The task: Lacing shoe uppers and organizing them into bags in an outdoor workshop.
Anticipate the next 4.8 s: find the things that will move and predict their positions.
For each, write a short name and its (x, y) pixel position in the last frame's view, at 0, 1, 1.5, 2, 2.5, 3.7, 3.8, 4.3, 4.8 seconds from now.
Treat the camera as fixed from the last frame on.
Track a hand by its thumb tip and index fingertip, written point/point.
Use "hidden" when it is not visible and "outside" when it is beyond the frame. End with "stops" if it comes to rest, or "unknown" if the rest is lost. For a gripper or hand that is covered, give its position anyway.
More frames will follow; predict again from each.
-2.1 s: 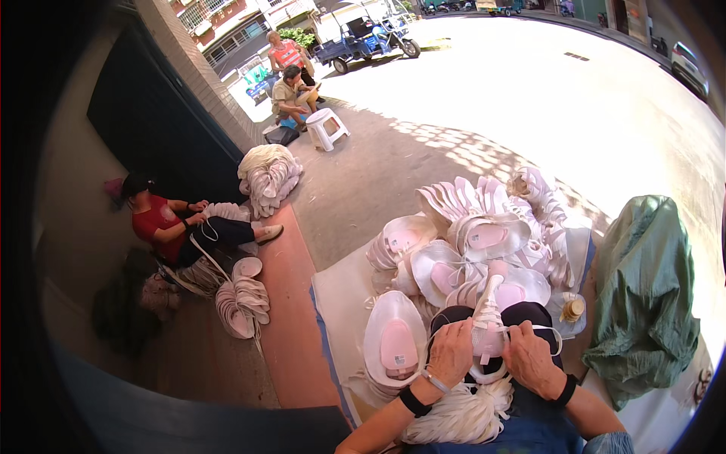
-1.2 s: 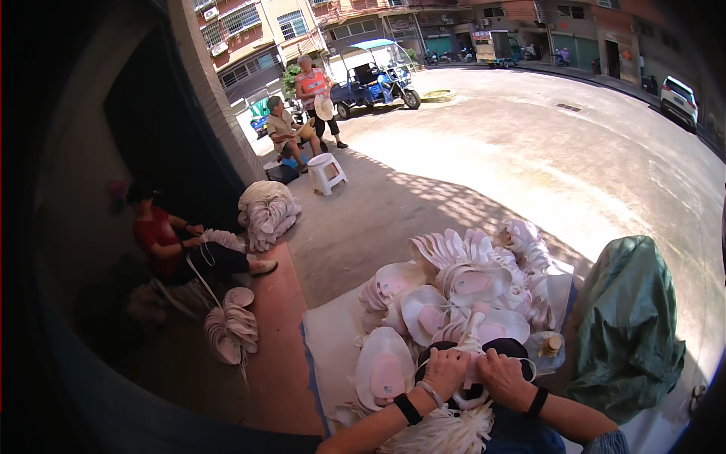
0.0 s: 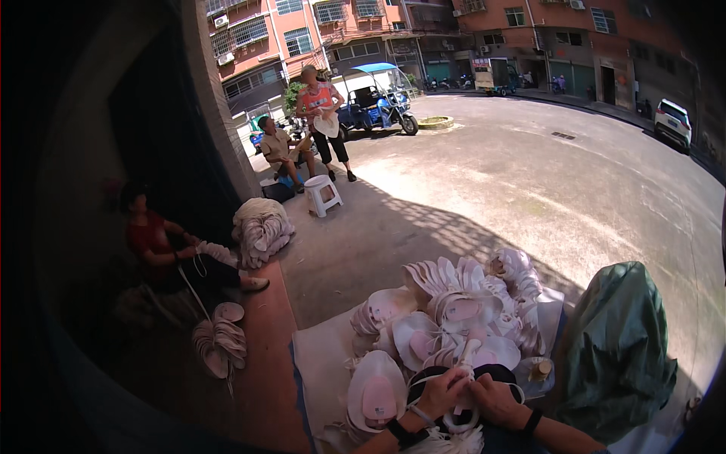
flat white shoelace: (466, 373) (476, 387) (455, 381) (462, 379) (458, 381) (460, 379) (465, 377) (476, 378) (467, 376)
left hand: (466, 380)/(464, 373) (469, 379)/(473, 373) (494, 390)/(499, 381) (427, 387)/(429, 385) (452, 417)/(441, 429) (444, 386)/(469, 399) stops
right hand: (474, 398)/(471, 386) (470, 405)/(469, 403) (476, 397)/(474, 393) (488, 386)/(476, 386) (471, 412)/(463, 410) (465, 426)/(460, 436) (458, 438)/(453, 449) outside (476, 427)/(475, 428)

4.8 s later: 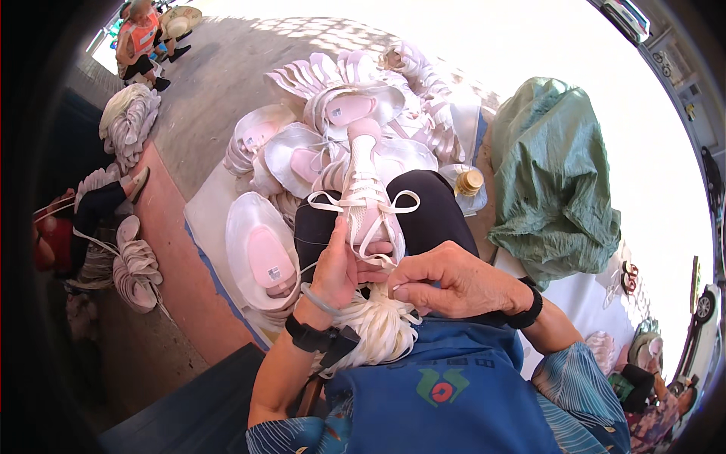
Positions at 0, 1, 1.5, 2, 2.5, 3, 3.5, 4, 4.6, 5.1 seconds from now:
left hand: (339, 215)/(377, 224) (395, 279)/(399, 291) (390, 312)/(390, 316) (337, 206)/(338, 202) (325, 212)/(319, 209) (382, 261)/(377, 279) (363, 255)/(371, 261) (361, 257)/(370, 268) (335, 258)/(342, 270) (295, 253)/(304, 276)
right hand: (400, 294)/(399, 292) (385, 244)/(375, 228) (386, 241)/(380, 233) (404, 215)/(403, 203) (402, 185)/(395, 192) (399, 271)/(401, 276) (404, 274)/(399, 269) (380, 266)/(385, 273) (421, 237)/(422, 245) (432, 232)/(437, 245)

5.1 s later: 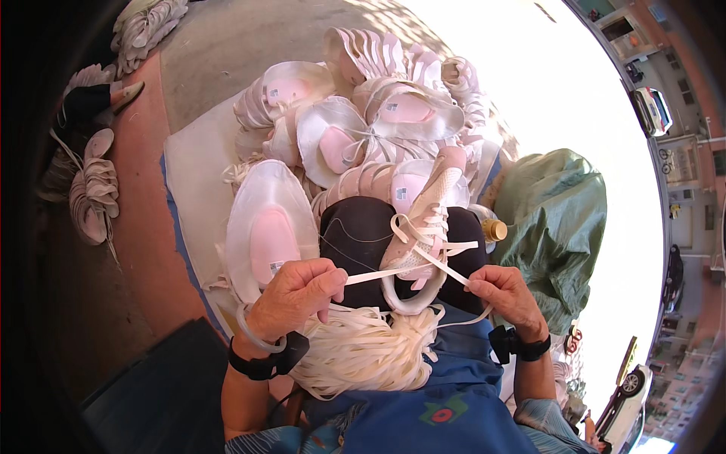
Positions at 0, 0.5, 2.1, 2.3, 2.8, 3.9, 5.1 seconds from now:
pink and white shoe upper: (421, 229) (422, 232) (431, 241) (435, 243) (421, 233) stops
left hand: (339, 273)/(339, 299) (292, 250)/(291, 280) (216, 187)/(231, 222) (279, 189)/(286, 234) (358, 269)/(359, 263) (372, 239)/(367, 239) (377, 236)/(370, 238)
right hand: (472, 281)/(469, 292) (482, 286)/(482, 290) (491, 301)/(487, 290) (460, 324)/(453, 315) (467, 294)/(469, 289) (455, 267)/(451, 261) (456, 265)/(460, 267)

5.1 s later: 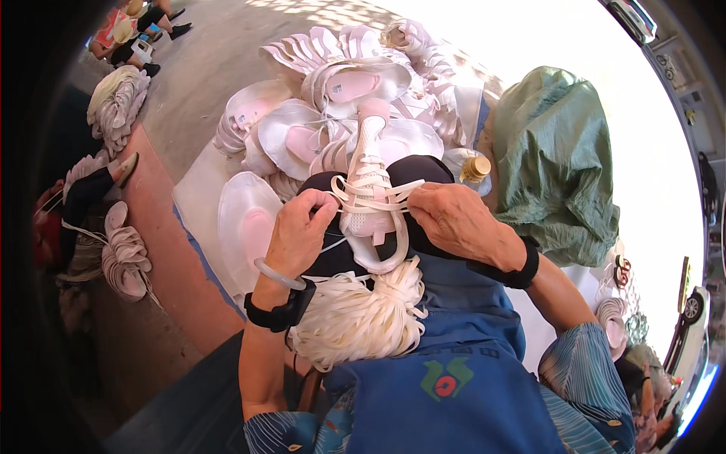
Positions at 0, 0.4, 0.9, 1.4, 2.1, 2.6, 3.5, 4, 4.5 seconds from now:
left hand: (332, 204)/(331, 208) (336, 216)/(332, 206) (335, 222)/(327, 207) (332, 216)/(333, 203) (351, 218)/(362, 208) (382, 221)/(380, 213) (347, 160)/(353, 163) (348, 180)/(353, 179) (315, 166)/(322, 168)
right hand: (419, 211)/(426, 212) (413, 214)/(418, 215) (411, 209)/(413, 211) (404, 216)/(411, 219) (398, 232)/(414, 217) (406, 230)/(410, 229) (402, 223)/(411, 204) (423, 218)/(425, 194) (407, 208)/(406, 203)

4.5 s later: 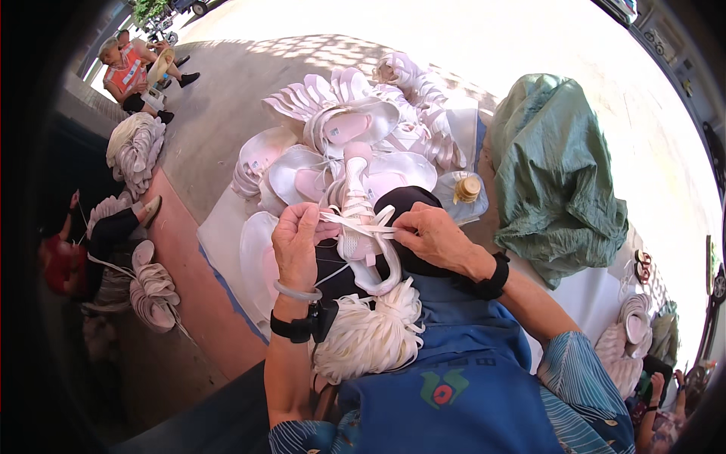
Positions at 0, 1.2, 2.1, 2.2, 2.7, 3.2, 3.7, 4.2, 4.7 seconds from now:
flat white shoelace: (361, 225) (344, 226) (365, 225) (364, 225) (361, 222) (358, 223) (356, 226) (363, 224) (357, 221)
left hand: (312, 207)/(319, 208) (382, 284)/(384, 279) (327, 225)/(325, 209) (328, 222)/(331, 215) (336, 206)/(339, 207) (326, 220)/(323, 214) (321, 224)/(317, 217) (341, 233)/(333, 221) (335, 225)/(333, 217)
right hand: (398, 235)/(398, 231) (358, 214)/(337, 200) (411, 218)/(413, 194) (409, 219)/(411, 192) (399, 232)/(394, 211) (376, 258)/(374, 243) (371, 253)/(370, 236) (393, 219)/(388, 204) (375, 210)/(366, 203)

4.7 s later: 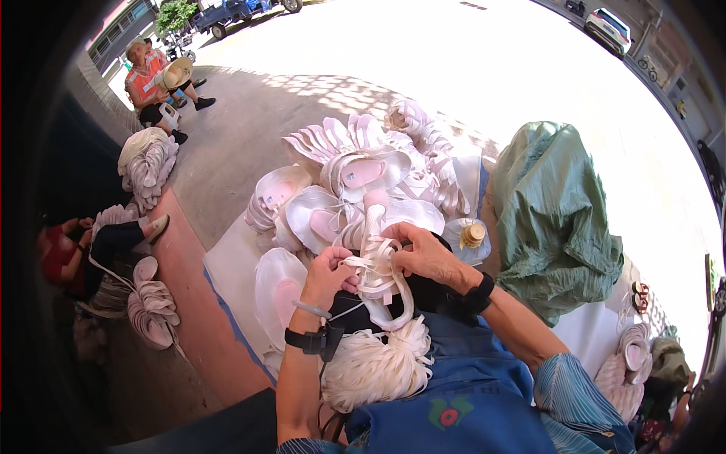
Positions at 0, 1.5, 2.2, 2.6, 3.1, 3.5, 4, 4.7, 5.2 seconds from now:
pink and white shoe upper: (378, 263) (393, 265) (387, 256) (385, 259) (387, 259) (385, 262) stops
flat white shoelace: (375, 261) (369, 275) (363, 266) (361, 265) (363, 266) (364, 271) (359, 273) (359, 267) (354, 266)
thin grey stringing cord: (347, 311) (337, 321) (340, 293) (335, 292) (320, 271) (346, 310) (337, 294) (328, 280) (324, 277)
left hand: (354, 264)/(351, 256) (368, 296)/(375, 307) (339, 285)/(359, 298) (340, 289)/(358, 310) (330, 270)/(336, 295) (348, 314)/(337, 321) (354, 322)/(358, 314) (358, 320)/(365, 307) (357, 320)/(359, 308)
right hand: (394, 252)/(384, 245) (407, 277)/(385, 262) (413, 258)/(389, 254) (403, 280)/(377, 257) (404, 282)/(380, 261) (401, 264)/(384, 258) (394, 278)/(374, 270) (387, 270)/(371, 262) (386, 270)/(370, 261)

